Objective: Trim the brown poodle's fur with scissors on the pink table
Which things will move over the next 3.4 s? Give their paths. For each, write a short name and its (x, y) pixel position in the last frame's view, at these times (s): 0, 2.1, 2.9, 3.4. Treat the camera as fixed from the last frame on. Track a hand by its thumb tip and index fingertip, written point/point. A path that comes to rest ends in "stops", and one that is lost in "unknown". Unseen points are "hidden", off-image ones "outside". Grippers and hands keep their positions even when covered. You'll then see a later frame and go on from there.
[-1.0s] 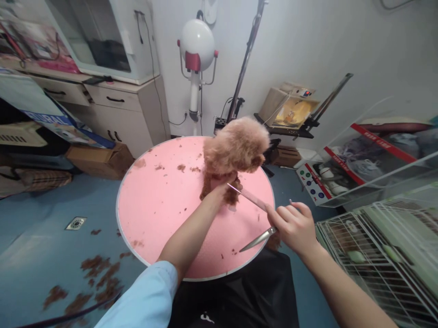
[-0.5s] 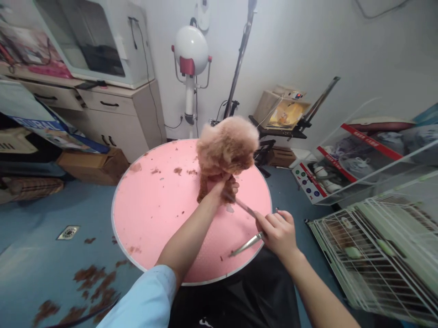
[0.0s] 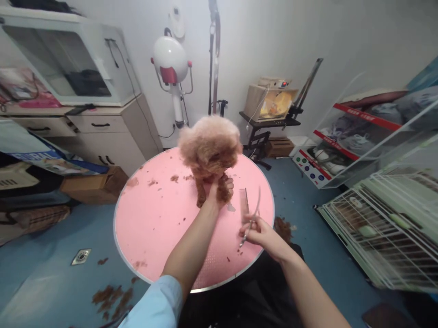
curved silver scissors: (251, 221) (241, 239) (241, 230) (243, 228)
left hand: (224, 172)/(222, 181) (229, 178)/(224, 187) (232, 182)/(225, 188) (231, 182)/(224, 188)
right hand: (243, 227)/(243, 219) (223, 256)/(224, 242) (227, 253)/(223, 238) (232, 248)/(227, 238)

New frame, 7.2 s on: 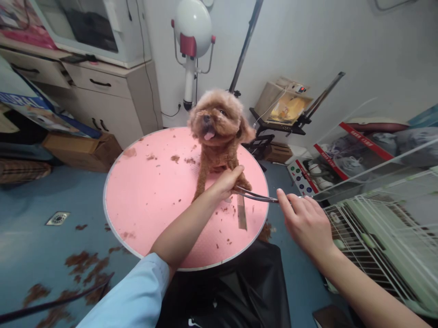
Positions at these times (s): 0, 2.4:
curved silver scissors: (260, 198) (236, 207)
brown poodle: (219, 137) (218, 147)
left hand: (243, 167)/(244, 178) (210, 153)/(216, 157)
right hand: (288, 208)/(276, 191) (245, 219)/(245, 216)

